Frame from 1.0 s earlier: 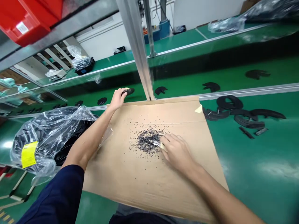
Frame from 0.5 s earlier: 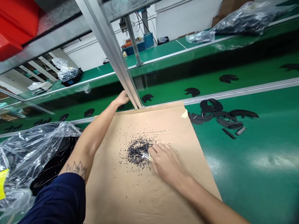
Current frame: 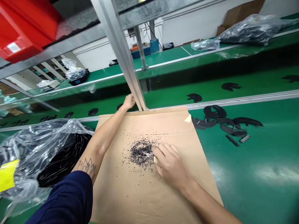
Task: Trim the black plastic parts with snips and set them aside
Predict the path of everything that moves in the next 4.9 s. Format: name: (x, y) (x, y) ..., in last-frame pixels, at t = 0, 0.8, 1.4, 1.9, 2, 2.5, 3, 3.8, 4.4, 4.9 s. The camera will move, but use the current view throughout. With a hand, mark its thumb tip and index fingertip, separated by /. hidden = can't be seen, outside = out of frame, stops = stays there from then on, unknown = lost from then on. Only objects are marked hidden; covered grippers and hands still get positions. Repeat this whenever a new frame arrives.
snips with pale yellow handles: (152, 157) (149, 151) (151, 150) (155, 149) (154, 150) (155, 148) (155, 150) (156, 148) (152, 152) (152, 153)
black curved plastic part: (153, 120) (155, 154) (153, 155) (154, 158) (154, 158) (157, 156) (153, 155) (158, 155) (154, 156) (153, 156)
black oval plastic plate: hidden hidden (85, 134) (130, 146) (125, 137) (129, 143) (128, 142) (130, 146) (134, 152) (136, 153)
left hand: (140, 94)/(139, 93) (117, 156)/(118, 151) (73, 134)/(76, 135) (118, 139)/(122, 142) (122, 143)/(120, 143) (125, 139)/(125, 135) (128, 142)/(127, 140) (130, 147)/(128, 142) (134, 152)/(130, 145) (137, 153)/(137, 148)
right hand: (157, 154)/(153, 153) (135, 158)/(142, 153) (137, 152)/(145, 151) (142, 152)/(148, 152) (142, 152)/(147, 152) (141, 150)/(148, 150) (143, 152)/(148, 153) (144, 150)/(150, 149) (139, 152)/(147, 153) (139, 153)/(146, 152)

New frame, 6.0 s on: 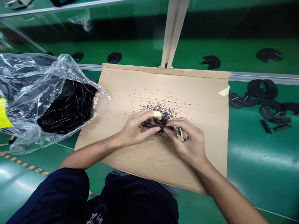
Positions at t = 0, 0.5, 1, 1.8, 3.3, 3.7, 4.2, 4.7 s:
snips with pale yellow handles: (179, 133) (177, 136) (175, 136) (174, 136) (173, 139) (180, 133) (194, 124) (176, 122)
black curved plastic part: (158, 126) (156, 129) (156, 130) (155, 131) (153, 128) (156, 130) (157, 127) (151, 123)
left hand: (160, 128)/(163, 114) (161, 133)/(164, 123) (160, 135)/(162, 125) (159, 134)/(160, 127) (168, 137)/(168, 133) (161, 112)/(162, 110) (161, 132)/(161, 123) (152, 124)/(155, 115)
right hand: (165, 127)/(165, 126) (163, 131)/(161, 130) (161, 131)/(160, 131) (161, 130)/(159, 130) (159, 134)/(160, 138) (164, 129)/(168, 133) (181, 120)/(175, 120) (167, 126)/(169, 110)

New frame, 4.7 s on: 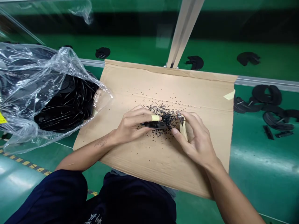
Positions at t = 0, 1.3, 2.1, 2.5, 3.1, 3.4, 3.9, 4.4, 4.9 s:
snips with pale yellow handles: (182, 126) (173, 134) (172, 129) (175, 133) (180, 140) (173, 133) (175, 134) (172, 134) (174, 129)
black curved plastic part: (156, 126) (153, 131) (151, 131) (154, 120) (158, 125) (159, 131) (159, 134) (159, 137) (155, 131)
black oval plastic plate: (153, 124) (152, 131) (150, 130) (151, 119) (154, 123) (155, 129) (155, 131) (155, 135) (153, 129)
left hand: (157, 127)/(161, 118) (156, 133)/(164, 128) (156, 132)/(165, 126) (156, 122)/(155, 114) (154, 123)/(160, 119) (157, 131)/(161, 125) (156, 129)/(160, 127) (156, 133)/(161, 131) (157, 135)/(163, 127)
right hand: (172, 129)/(174, 113) (169, 132)/(170, 123) (168, 129)/(170, 120) (167, 134)/(168, 126) (169, 138)/(170, 126) (171, 132)/(169, 123) (171, 132)/(170, 125) (170, 133)/(170, 124) (173, 129)/(171, 122)

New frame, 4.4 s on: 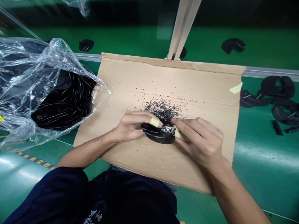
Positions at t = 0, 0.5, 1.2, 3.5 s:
snips with pale yellow handles: (173, 131) (176, 126) (175, 126) (190, 118)
black curved plastic part: (158, 134) (155, 127) (143, 44) (112, 40)
black oval plastic plate: (156, 131) (153, 126) hidden hidden
black curved plastic part: (183, 53) (183, 53) hidden (173, 118)
left hand: (157, 129)/(161, 127) (157, 131)/(164, 123) (143, 41)/(145, 44) (41, 73)/(47, 80)
right hand: (172, 129)/(171, 120) (174, 125)/(172, 118) (176, 123)/(174, 117) (171, 121)/(175, 117)

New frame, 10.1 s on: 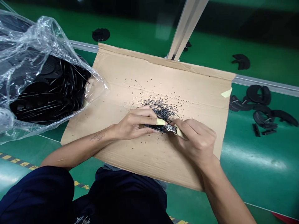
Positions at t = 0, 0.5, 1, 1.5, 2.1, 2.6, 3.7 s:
snips with pale yellow handles: (175, 130) (174, 124) (168, 143) (174, 129) (174, 130) (182, 123) (175, 123)
black curved plastic part: (155, 128) (156, 125) (158, 127) (159, 130) (159, 132) (152, 111) (126, 43)
black oval plastic plate: (153, 127) (154, 124) (157, 127) (157, 128) (158, 130) (152, 109) hidden
left hand: (160, 131)/(164, 126) (158, 121)/(162, 118) (154, 119)/(161, 120) (156, 126)/(164, 124) (157, 130)/(164, 128) (150, 111)/(156, 102) (160, 42)/(164, 44)
right hand: (174, 124)/(170, 122) (172, 122)/(168, 116) (168, 132)/(163, 131) (175, 123)/(169, 119) (175, 122)/(171, 119) (178, 120)/(174, 117) (181, 122)/(176, 118)

